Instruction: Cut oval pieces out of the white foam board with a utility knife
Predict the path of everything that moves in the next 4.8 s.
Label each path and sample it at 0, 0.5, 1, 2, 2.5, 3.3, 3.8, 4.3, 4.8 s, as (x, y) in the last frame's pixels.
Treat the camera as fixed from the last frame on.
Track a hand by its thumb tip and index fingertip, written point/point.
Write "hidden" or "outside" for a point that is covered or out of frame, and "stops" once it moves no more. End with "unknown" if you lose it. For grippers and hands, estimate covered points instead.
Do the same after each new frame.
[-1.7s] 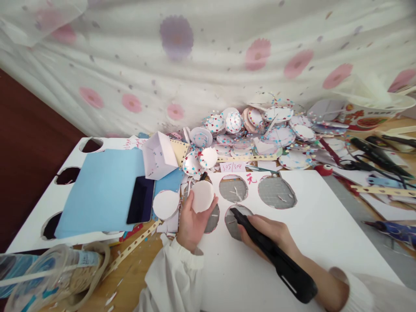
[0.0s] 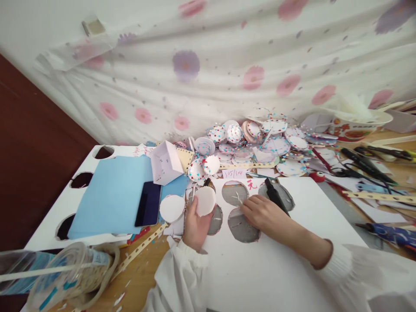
black utility knife: (277, 198) (277, 198) (277, 198) (277, 198) (277, 198) (287, 206) (275, 202) (267, 216) (252, 240)
white foam oval: (205, 201) (207, 202) (219, 204) (220, 205) (174, 247) (237, 240) (234, 235) (229, 230) (234, 227)
small white foam scrap: hidden hidden (238, 211) (272, 235) hidden hidden hidden hidden hidden
left hand: (197, 196)/(201, 191) (200, 195)/(206, 192) (211, 197)/(212, 194) (214, 201)/(212, 196) (167, 237)/(170, 233) (230, 220)/(257, 219) (226, 216)/(248, 217) (233, 241)/(236, 213) (242, 234)/(245, 220)
right hand: (249, 210)/(248, 217) (243, 203)/(243, 212) (245, 210)/(243, 213) (272, 230)/(266, 238) unknown

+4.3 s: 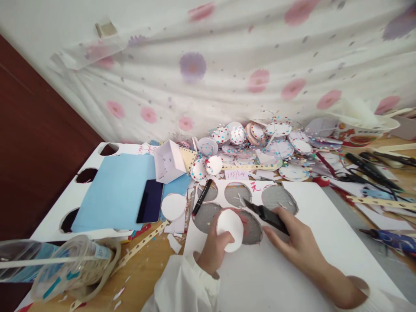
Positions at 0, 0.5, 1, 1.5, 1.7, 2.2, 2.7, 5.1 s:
black utility knife: (269, 217) (253, 240) (255, 237) (268, 218) (280, 206) (289, 200) (270, 210) (312, 212)
white foam oval: (230, 230) (235, 227) (234, 226) (235, 234) (241, 237) (248, 243) stops
left hand: (234, 240)/(238, 213) (244, 234)/(247, 220) (243, 239)/(246, 222) (240, 240)/(239, 216) (252, 242)/(251, 218) (247, 243)/(228, 208) (96, 294)/(78, 300) unknown
right hand: (265, 224)/(270, 221) (255, 246)/(259, 237) (255, 240)/(260, 235) (266, 223)/(271, 219) (273, 208)/(279, 209) (290, 212)/(281, 200) (276, 217)/(271, 208) (283, 228)/(277, 228)

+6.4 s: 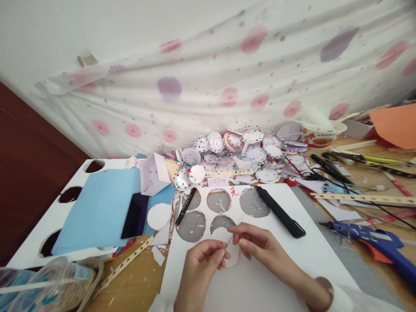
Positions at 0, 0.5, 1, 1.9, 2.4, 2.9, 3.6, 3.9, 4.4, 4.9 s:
thin white-wrapped wire: (230, 240) (238, 237) (238, 248) (235, 249) (244, 275) (236, 290) (232, 295) (234, 294) (234, 284) hidden
left hand: (227, 247)/(227, 246) (216, 261)/(218, 258) (238, 298)/(232, 288) (238, 278)/(239, 276) (224, 248)/(226, 249) (219, 246)/(217, 251) (225, 260)/(223, 269) (230, 265)/(228, 272) (229, 265)/(227, 275) (96, 188)/(102, 185)
right hand: (238, 239)/(227, 231) (257, 209)/(251, 217) (238, 208)/(238, 219) (223, 207)/(225, 218) (224, 212)/(223, 221) (226, 265)/(231, 286) (248, 269)/(247, 273) (231, 293)/(239, 295) (233, 285)/(241, 298) (306, 198)/(310, 197)

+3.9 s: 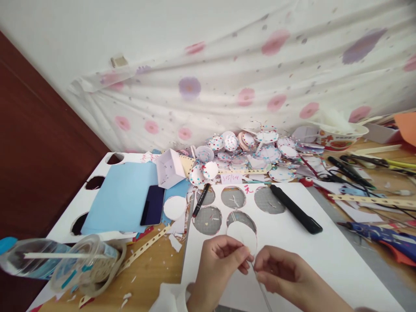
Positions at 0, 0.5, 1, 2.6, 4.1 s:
thin white-wrapped wire: (256, 274) (255, 265) hidden (262, 273) (267, 300)
left hand: (253, 247)/(249, 255) (252, 247)/(248, 257) (142, 168)/(144, 166) (258, 267)/(265, 285) (274, 303)/outside
right hand: (253, 273)/(258, 278) (255, 265)/(261, 279) (331, 188)/(334, 188) (265, 270)/(265, 278) unknown

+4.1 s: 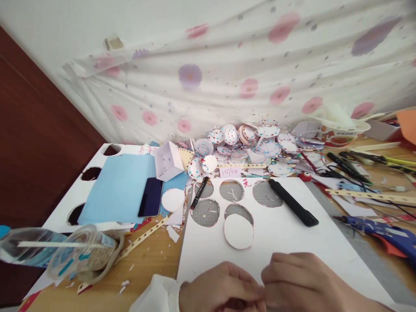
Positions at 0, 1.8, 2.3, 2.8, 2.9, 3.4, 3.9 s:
thin white-wrapped wire: (263, 289) (260, 293) (257, 271) (295, 263) (267, 265) (257, 264) (262, 271)
left hand: (270, 291)/(259, 311) (261, 287)/(247, 300) (251, 267)/(251, 282) (276, 299)/outside (263, 276)/(261, 296) (239, 265)/(248, 275) (243, 267)/(251, 281)

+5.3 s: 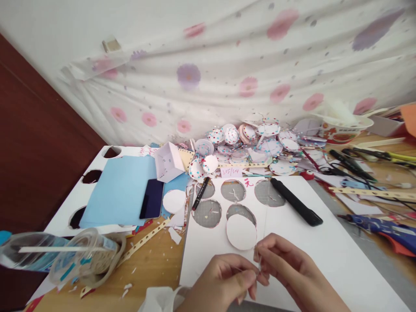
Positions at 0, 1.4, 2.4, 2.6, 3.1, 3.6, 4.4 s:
thin white-wrapped wire: (259, 264) (258, 251) (265, 272) (266, 270) (249, 255) (257, 260) (249, 230)
left hand: (262, 269)/(268, 286) (241, 266)/(254, 258) (257, 267)/(261, 287) (257, 267)/(253, 259) (239, 259)/(248, 248) (248, 269)/(253, 258) (237, 232)/(242, 228)
right hand: (258, 245)/(260, 262) (260, 251)/(259, 248) (269, 251)/(266, 258) (274, 247)/(270, 251) (269, 253)/(254, 251) (271, 267)/(255, 275) (271, 221)/(263, 235)

